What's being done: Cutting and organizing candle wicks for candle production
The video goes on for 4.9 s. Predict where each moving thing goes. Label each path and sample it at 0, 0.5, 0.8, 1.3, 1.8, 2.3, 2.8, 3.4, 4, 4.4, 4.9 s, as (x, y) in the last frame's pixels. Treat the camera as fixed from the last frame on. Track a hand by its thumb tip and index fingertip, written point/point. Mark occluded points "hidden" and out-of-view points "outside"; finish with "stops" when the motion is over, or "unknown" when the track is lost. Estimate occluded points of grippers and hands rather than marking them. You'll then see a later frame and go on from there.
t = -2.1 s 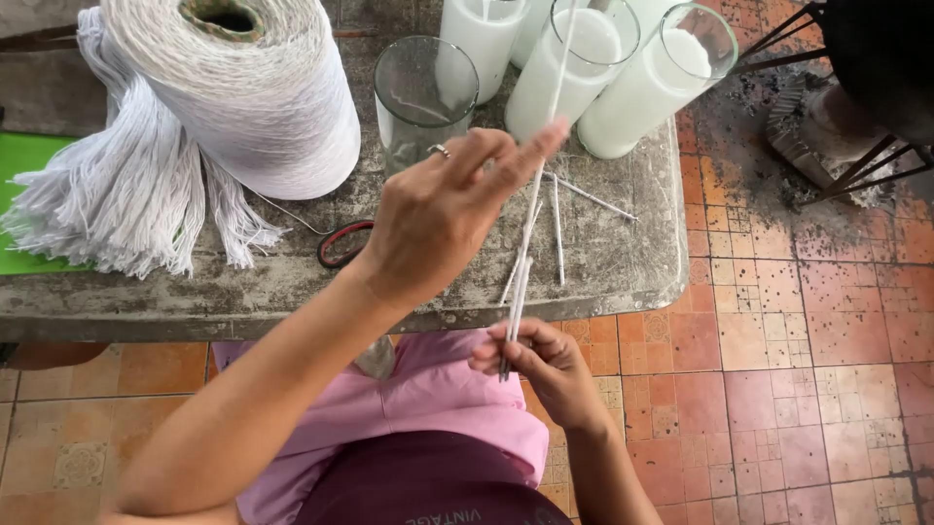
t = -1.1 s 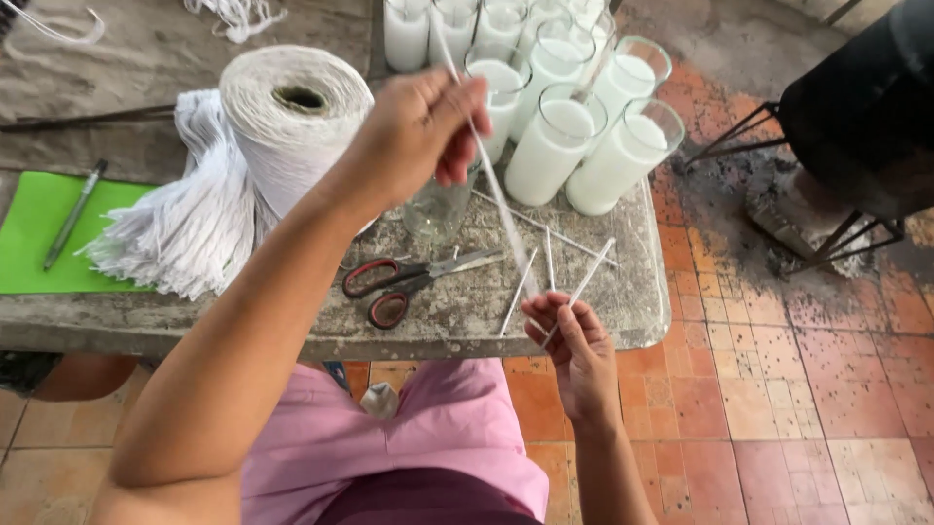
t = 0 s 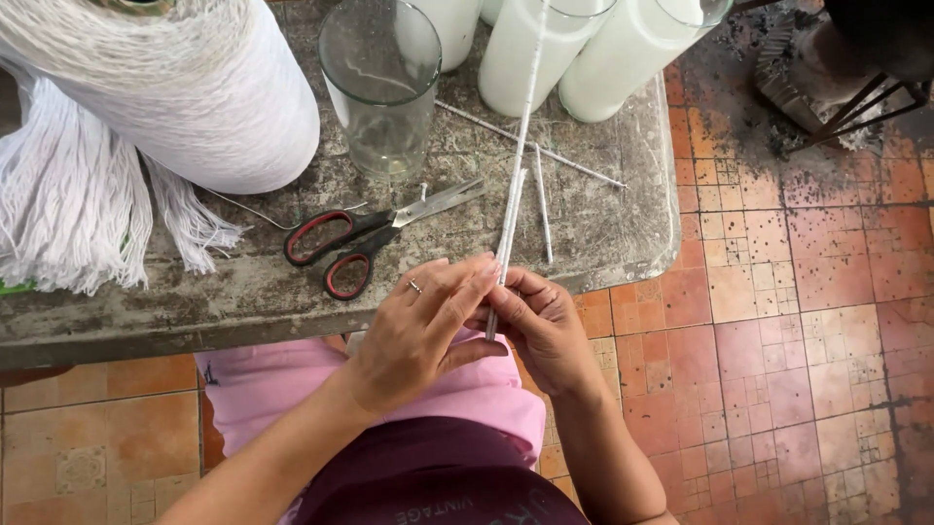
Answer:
long white waxed wick: (521, 146) (493, 175) (467, 170) (468, 175) (481, 171) (541, 236) (480, 250) (509, 192) (484, 197) (474, 200) (462, 298)
short white wick piece: (508, 248) (503, 301) (500, 323) (503, 324) (518, 317) (533, 290) (499, 287) (513, 242) (491, 246) (486, 272) (476, 331)
left hand: (509, 346)/(500, 269) (486, 245)/(505, 230) (472, 233)/(465, 247) (479, 256)/(485, 251) (511, 238)/(515, 241) (485, 263)/(496, 271) (494, 235)/(498, 229) (465, 332)/(468, 318) (470, 338)/(455, 333) (484, 366)/(455, 322) (432, 248)/(427, 270)
right hand: (495, 290)/(479, 286) (496, 339)/(474, 329) (499, 368)/(479, 357) (505, 364)/(485, 360) (511, 345)/(493, 337) (523, 317)/(506, 301) (495, 303)/(462, 302) (489, 278)/(463, 267) (478, 285)/(454, 285) (478, 321)/(458, 325) (480, 375)/(458, 386)

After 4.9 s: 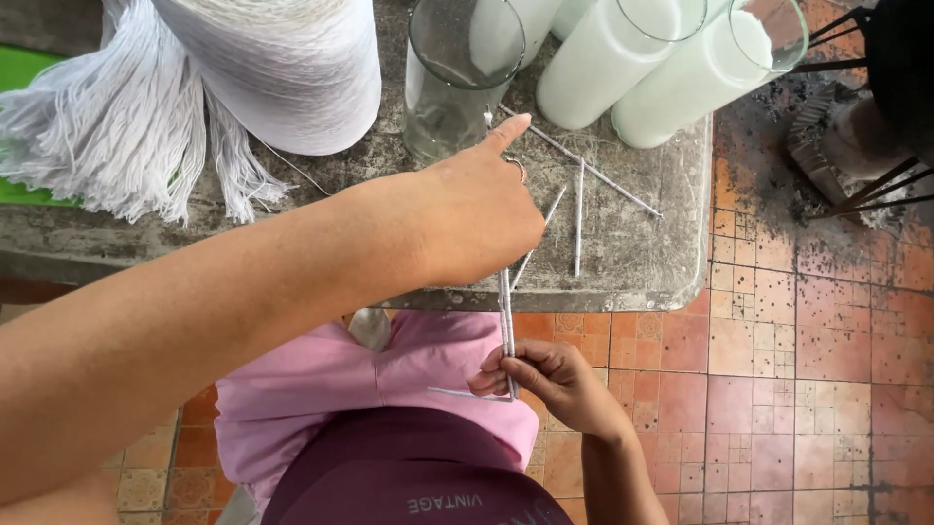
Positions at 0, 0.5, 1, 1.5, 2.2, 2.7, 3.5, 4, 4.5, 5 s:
black and red scissors: hidden hidden hidden (388, 218) (363, 234) (351, 233) (481, 292) (505, 281) (477, 256) (477, 231)
long white waxed wick: (504, 284) (506, 282) (570, 267) (537, 233) (482, 246) (687, 339) (612, 297) (604, 278) (612, 233) (606, 193)
short white wick piece: (508, 321) (509, 319) (572, 296) hidden hidden hidden hidden hidden hidden hidden
left hand: (487, 230)/(477, 251) (500, 236)/(490, 246) (478, 226)/(479, 187) (368, 281)/(370, 236) (363, 299)/(368, 306) (365, 315)/(351, 301) (449, 361)/(472, 341) (458, 348)/(483, 335) (459, 320)/(455, 321) (448, 309)/(501, 308)
right hand: (506, 363)/(480, 372) (508, 360)/(485, 370) (558, 333)/(541, 316) (546, 268)/(545, 254) (504, 275)/(495, 259) (770, 339)/(730, 315) (594, 291)/(593, 278) (587, 280)/(581, 270) (576, 237)/(571, 233) (595, 226)/(578, 221)

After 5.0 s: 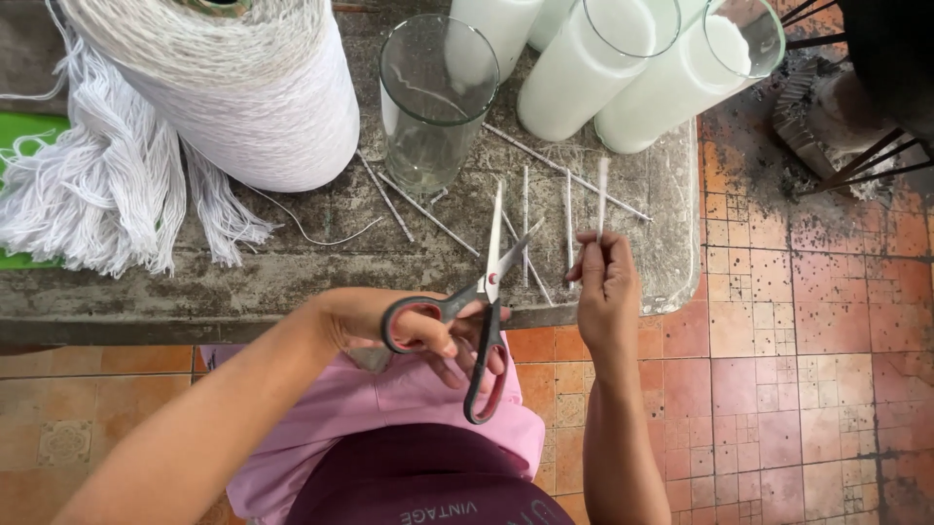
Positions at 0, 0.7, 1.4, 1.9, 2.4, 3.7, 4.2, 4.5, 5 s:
black and red scissors: (479, 295) (406, 279) (464, 239) (455, 257) stops
long white waxed wick: (601, 211) (483, 244) (576, 237) hidden hidden hidden hidden hidden hidden
long white waxed wick: (565, 171) (565, 171) (565, 171) (548, 166) (596, 117) (582, 189) (903, 135) (632, 206) (589, 197)
short white wick piece: hidden hidden hidden hidden hidden (563, 323) (697, 280) (637, 259) (571, 274)
short white wick piece: (525, 226) (525, 226) (525, 226) (525, 226) (549, 234) (588, 245) stops
left hand: (454, 351)/(506, 342) (398, 349)/(407, 298) (437, 292)/(422, 231) (510, 306)/(532, 279) (520, 299)/(534, 267) (589, 196)/(636, 164) (695, 126)/(715, 141) (633, 273)/(630, 265) (582, 314)/(584, 229)
right hand: (594, 246)/(576, 241) (503, 264)/(508, 265) (577, 262)/(575, 268) (601, 213)/(615, 216) (645, 218)/(650, 223) (543, 363)/(529, 362) (655, 325)/(649, 316) (611, 315)/(581, 285) (552, 313)/(530, 291)

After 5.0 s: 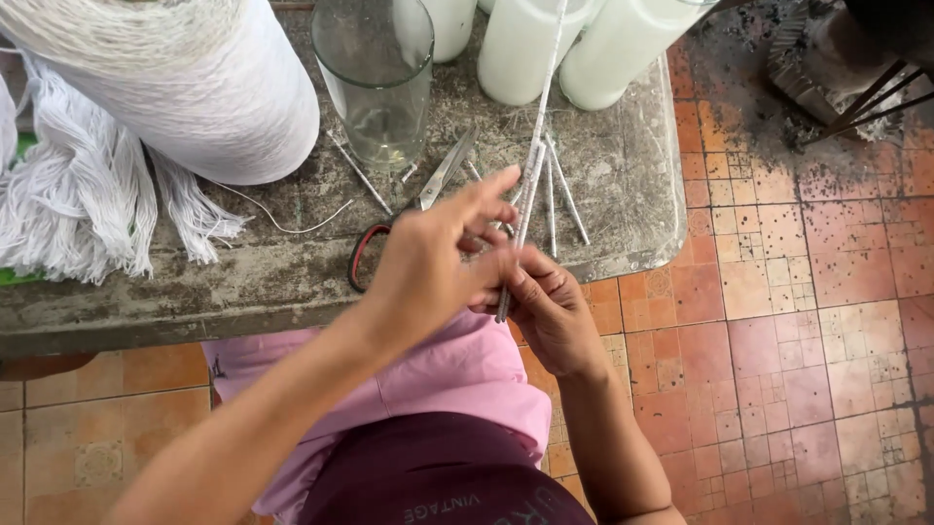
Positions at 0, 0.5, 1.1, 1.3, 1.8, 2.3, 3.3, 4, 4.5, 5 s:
long white waxed wick: (537, 146) (500, 136) (450, 168) (449, 171) (452, 168) (524, 277) (525, 180) (511, 194) (497, 201) (490, 320)
short white wick piece: (525, 226) (506, 216) (509, 318) (510, 319) (513, 318) (562, 278) (522, 231) (511, 240) (503, 245) hidden
left hand: (528, 258)/(518, 170) (505, 312)/(512, 261) (464, 238)/(463, 261) (469, 240)/(471, 257) (479, 229)/(476, 258) (457, 266)/(466, 251) (505, 326)/(474, 302) (485, 315)/(470, 327) (502, 351)/(492, 322) (444, 242)/(441, 262)
right hand: (510, 267)/(488, 249) (502, 277)/(481, 259) (519, 369)/(494, 366) (520, 370)/(495, 366) (520, 359)/(497, 354) (556, 309)/(523, 297) (512, 276)/(492, 265) (504, 265)/(475, 260) (500, 289)/(475, 285) (505, 357)/(481, 367)

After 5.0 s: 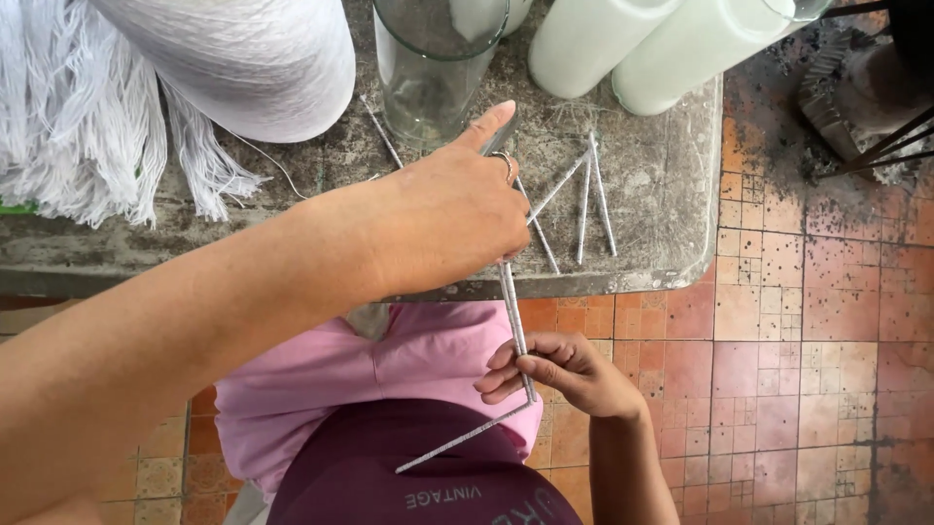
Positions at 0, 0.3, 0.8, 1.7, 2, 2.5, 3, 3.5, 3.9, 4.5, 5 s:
black and red scissors: (499, 141) (499, 141) (499, 141) (367, 296) (377, 278) (363, 262) (387, 256) (434, 331) (469, 289) (463, 270) (464, 261)
long white waxed wick: (515, 324) (516, 325) (524, 301) (547, 214) (509, 238) (487, 229) (816, 317) (660, 283) (604, 282) (598, 273) (603, 270)
left hand: (476, 233)/(470, 254) (486, 240)/(475, 254) (500, 207)/(501, 218) (341, 352)/(374, 339) (342, 334)/(376, 321) (355, 313)/(361, 315) (372, 291)/(409, 319) (386, 390)/(435, 378) (438, 339)/(468, 324) (426, 320)/(448, 313) (419, 305)/(436, 307)
right hand: (521, 361)/(493, 368) (521, 363)/(495, 372) (516, 324)/(490, 321) (583, 237)/(568, 230) (545, 249)/(528, 245) (525, 237)/(509, 236) (879, 381)/(850, 359) (642, 282)/(657, 280) (560, 275)/(571, 276) (555, 267)/(561, 269) (556, 254)/(557, 260)

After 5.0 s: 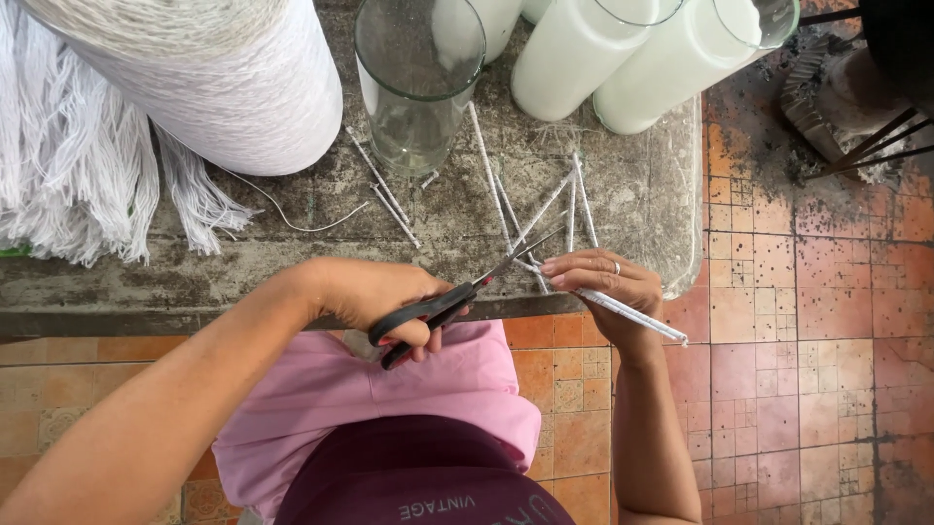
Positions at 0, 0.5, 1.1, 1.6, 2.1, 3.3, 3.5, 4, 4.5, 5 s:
black and red scissors: (461, 295) (471, 284) (443, 272) (452, 218) stops
long white waxed wick: (598, 298) (611, 241) (582, 196) hidden hidden hidden hidden hidden hidden hidden
short white wick piece: hidden hidden hidden (641, 193) (636, 201) (483, 206) (464, 204) (498, 212) (477, 202) (497, 207)
short white wick piece: (378, 175) (378, 175) (378, 175) (378, 175) (378, 175) (369, 205) (377, 200) (375, 199) (306, 196) (317, 201)
left hand: (419, 339)/(435, 338) (461, 320)/(469, 327) (453, 306)/(460, 291) (458, 272)/(438, 225) (523, 241)/(562, 211) (377, 235)/(395, 217) (410, 211)/(424, 201) (422, 205)/(431, 202) (345, 219)/(344, 222) (345, 218)/(344, 217)
right hand: (551, 282)/(553, 289) (554, 251)/(549, 249) (568, 227)/(572, 219) (626, 227)/(613, 243) (625, 232)/(605, 249) (486, 247)/(474, 261) (464, 247)/(450, 261) (493, 247)/(474, 260) (480, 236)/(466, 250) (489, 232)/(478, 243)

